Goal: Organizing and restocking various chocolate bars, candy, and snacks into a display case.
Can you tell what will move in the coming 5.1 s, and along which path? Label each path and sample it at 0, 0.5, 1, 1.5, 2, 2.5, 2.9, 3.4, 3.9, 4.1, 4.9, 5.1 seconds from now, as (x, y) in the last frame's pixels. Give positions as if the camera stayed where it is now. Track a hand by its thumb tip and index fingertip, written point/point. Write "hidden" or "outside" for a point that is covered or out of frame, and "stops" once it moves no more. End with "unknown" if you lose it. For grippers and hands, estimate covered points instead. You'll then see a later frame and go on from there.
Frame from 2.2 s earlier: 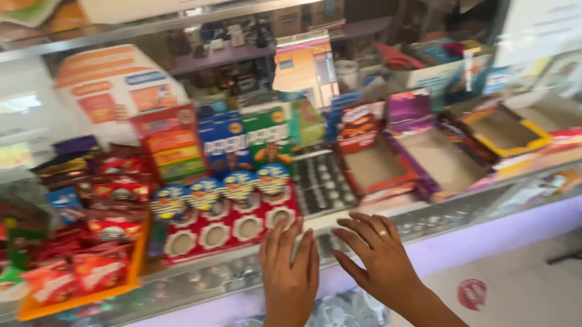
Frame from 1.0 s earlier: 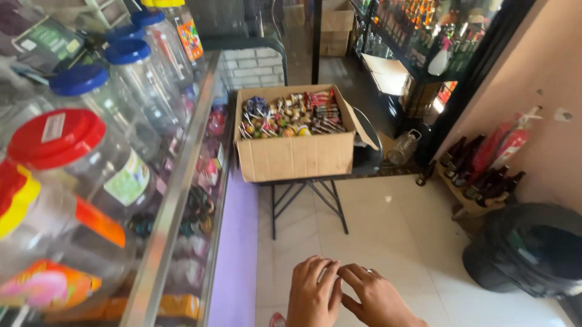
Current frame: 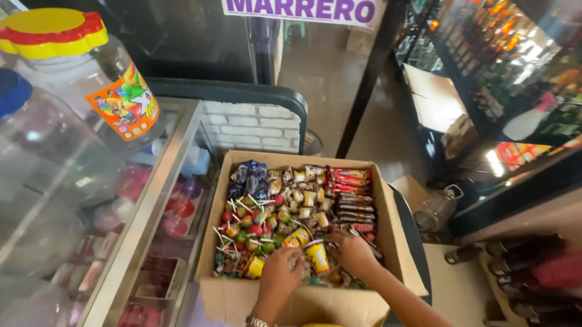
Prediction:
yellow Yum Yum snack cup: (317, 257) (312, 259) (278, 256) (301, 272) (263, 263) (251, 309) outside hidden hidden hidden hidden hidden
yellow Yum Yum snack cup: (296, 239) (296, 239) (296, 243) (292, 249) (266, 240) (248, 277) outside hidden hidden hidden hidden hidden
yellow Yum Yum snack cup: (255, 267) (255, 267) (255, 267) (255, 267) (250, 280) (244, 296) (239, 308) outside hidden hidden hidden hidden
left hand: (302, 258)/(299, 253) (324, 266)/(297, 243) (297, 263)/(284, 251) (309, 289)/(292, 256) (277, 272)/(271, 251) (270, 326)/(253, 288) outside unknown
right hand: (329, 248)/(327, 239) (318, 244)/(316, 241) (307, 251)/(306, 231) (305, 242)/(296, 233) (285, 266)/(282, 247) (267, 272)/(261, 249) (254, 315)/(239, 290) unknown

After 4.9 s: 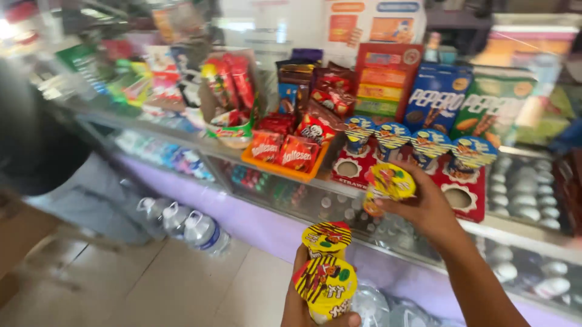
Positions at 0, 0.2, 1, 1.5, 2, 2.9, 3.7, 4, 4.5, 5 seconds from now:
yellow Yum Yum snack cup: (385, 309) (318, 254) (334, 211) hidden hidden (322, 211) (383, 234) (423, 234) (436, 183) (431, 176)
yellow Yum Yum snack cup: (379, 260) (326, 217) (330, 181) (340, 193) (351, 208) (394, 171) (390, 174) (390, 174) (388, 163) (388, 163)
yellow Yum Yum snack cup: (389, 187) (368, 158) (347, 144) (344, 141) (343, 150) stops
right hand: (381, 205)/(391, 165) (362, 180)/(381, 141) (349, 169)/(352, 143) (344, 176)/(347, 146) (359, 227)/(365, 181) (373, 184)/(426, 155) (376, 261)/(389, 214) (400, 253)/(429, 213) (410, 204)/(442, 190) (419, 203)/(452, 166)

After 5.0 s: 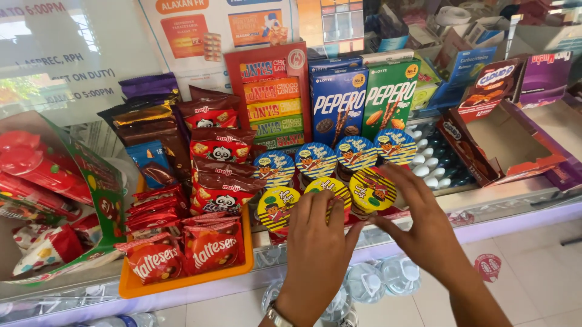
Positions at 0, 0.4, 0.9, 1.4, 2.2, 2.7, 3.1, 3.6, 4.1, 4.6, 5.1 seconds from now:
left hand: (349, 223)/(339, 202) (336, 233)/(340, 211) (325, 237)/(333, 211) (331, 235)/(334, 210) (337, 235)/(335, 207) (347, 228)/(338, 204) (404, 277)/(403, 262) outside outside outside outside
right hand: (372, 220)/(386, 172) (363, 210)/(384, 191) (377, 207)/(378, 195) (363, 210)/(371, 201) (366, 210)/(373, 200) (382, 223)/(390, 191) (417, 289)/(424, 265) outside outside outside outside

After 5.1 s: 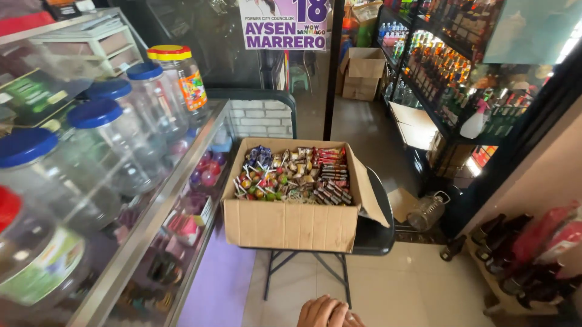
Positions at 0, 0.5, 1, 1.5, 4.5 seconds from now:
bunch of dark brown and yellow chocolate bars: (333, 193) (333, 193) (333, 193) (320, 192) (302, 238)
left hand: (343, 313)/(341, 305) (308, 230)/(309, 216) (269, 192)/(269, 186) (279, 189)/(281, 188) (282, 240)/(291, 242)
right hand: (342, 305)/(336, 298) (322, 217)/(318, 204) (311, 206)/(328, 176) (316, 198)/(334, 180) (323, 178)/(320, 166)

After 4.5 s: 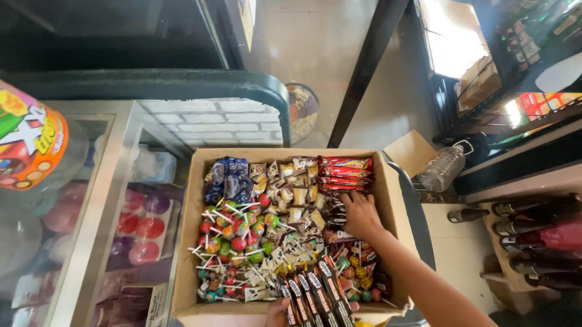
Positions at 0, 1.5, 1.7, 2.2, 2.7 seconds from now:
left hand: (286, 307)/(297, 301) (285, 289)/(293, 286) (283, 285)/(291, 282) (281, 288)/(294, 279) (278, 295)/(289, 285)
right hand: (348, 222)/(344, 198) (354, 215)/(349, 197) (356, 213)/(357, 195) (356, 221)/(348, 195) (349, 220)/(351, 197)

